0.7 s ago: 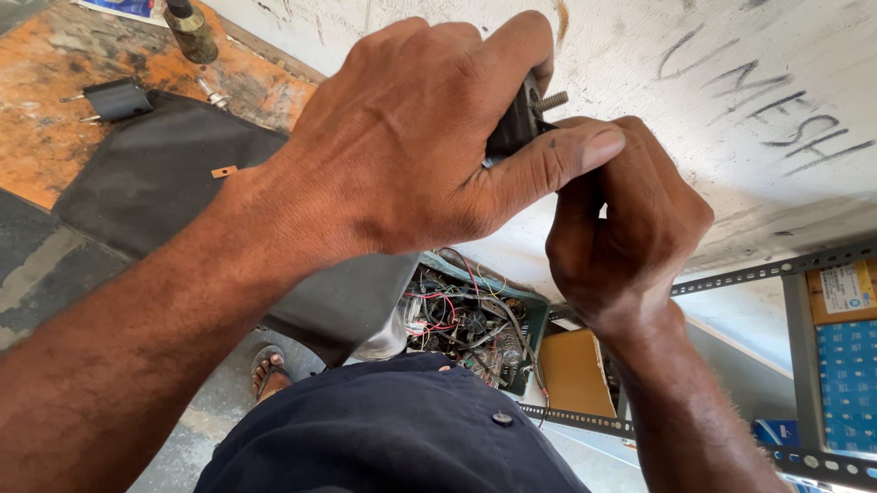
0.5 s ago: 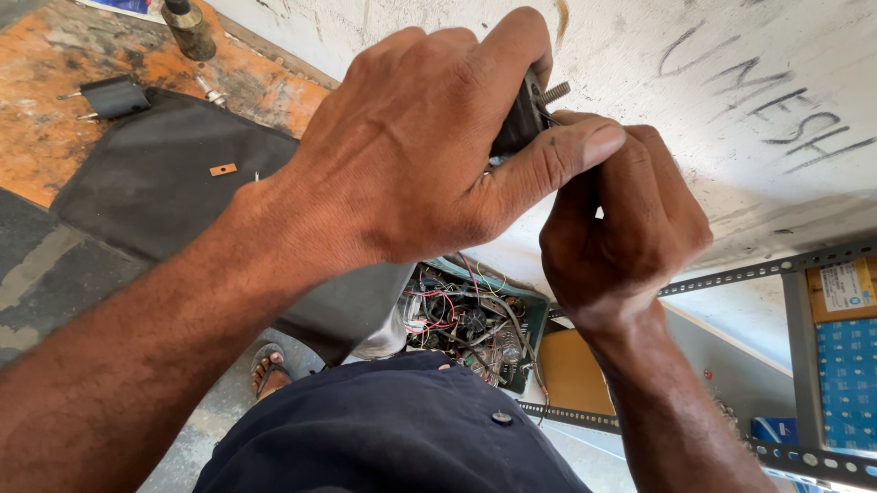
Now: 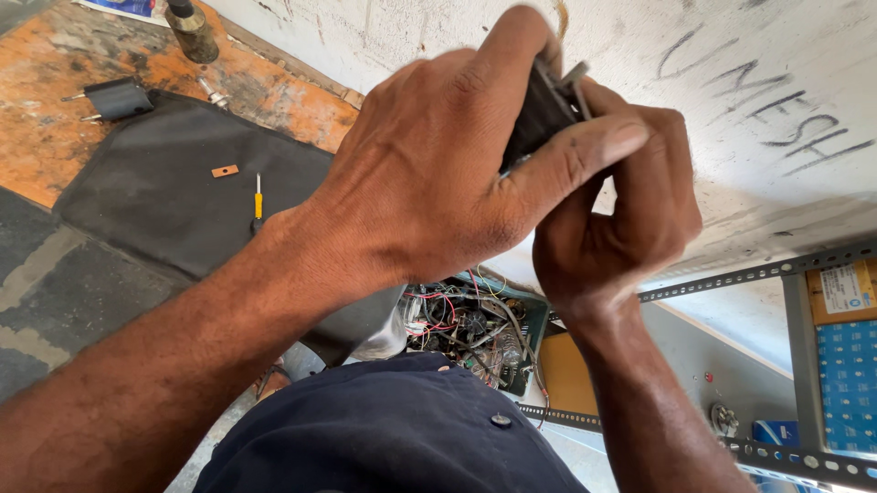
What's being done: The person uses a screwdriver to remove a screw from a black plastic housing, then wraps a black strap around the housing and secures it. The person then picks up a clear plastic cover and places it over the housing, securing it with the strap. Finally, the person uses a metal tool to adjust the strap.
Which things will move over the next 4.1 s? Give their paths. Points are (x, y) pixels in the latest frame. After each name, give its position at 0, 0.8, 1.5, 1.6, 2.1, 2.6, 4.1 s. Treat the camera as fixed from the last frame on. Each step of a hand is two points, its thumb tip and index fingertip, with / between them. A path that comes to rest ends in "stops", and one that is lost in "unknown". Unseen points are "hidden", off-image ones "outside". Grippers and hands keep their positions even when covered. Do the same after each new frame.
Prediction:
black plastic indicator lamp housing with threaded stud: (539, 115) (523, 74) (516, 111) (515, 111) (521, 87) (499, 29) (488, 91)
flat dark metal blade tool: hidden (597, 99) (556, 109) (551, 108) (567, 142) (635, 93) (663, 131)
left hand: (606, 153)/(535, 100) (532, 124)/(523, 16) (510, 49)/(529, 23) (521, 62)/(534, 33) (522, 74)/(528, 43) (562, 79)/(499, 47) (555, 108)/(529, 46)
right hand: (591, 118)/(593, 91) (601, 121)/(577, 148) (559, 121)/(551, 170) (555, 111)/(539, 171) (597, 82)/(561, 165) (686, 37)/(603, 103) (735, 33)/(639, 42)

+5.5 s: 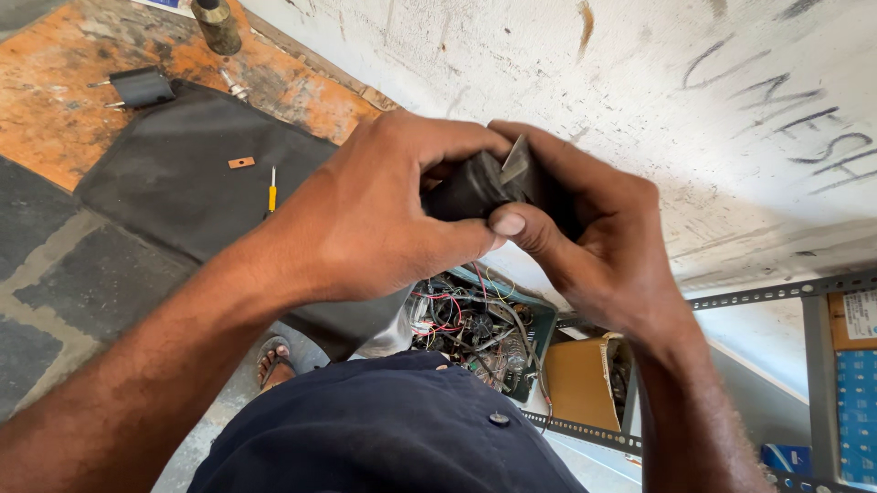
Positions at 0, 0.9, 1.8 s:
black plastic indicator lamp housing with threaded stud: (463, 189) (465, 160) (473, 146)
flat dark metal blade tool: (537, 178) (554, 155) (569, 152)
left hand: (491, 231)/(506, 184) (506, 201)/(509, 154) (498, 174)/(517, 113)
right hand: (495, 224)/(500, 134) (500, 195)/(523, 102) (513, 185)/(552, 86)

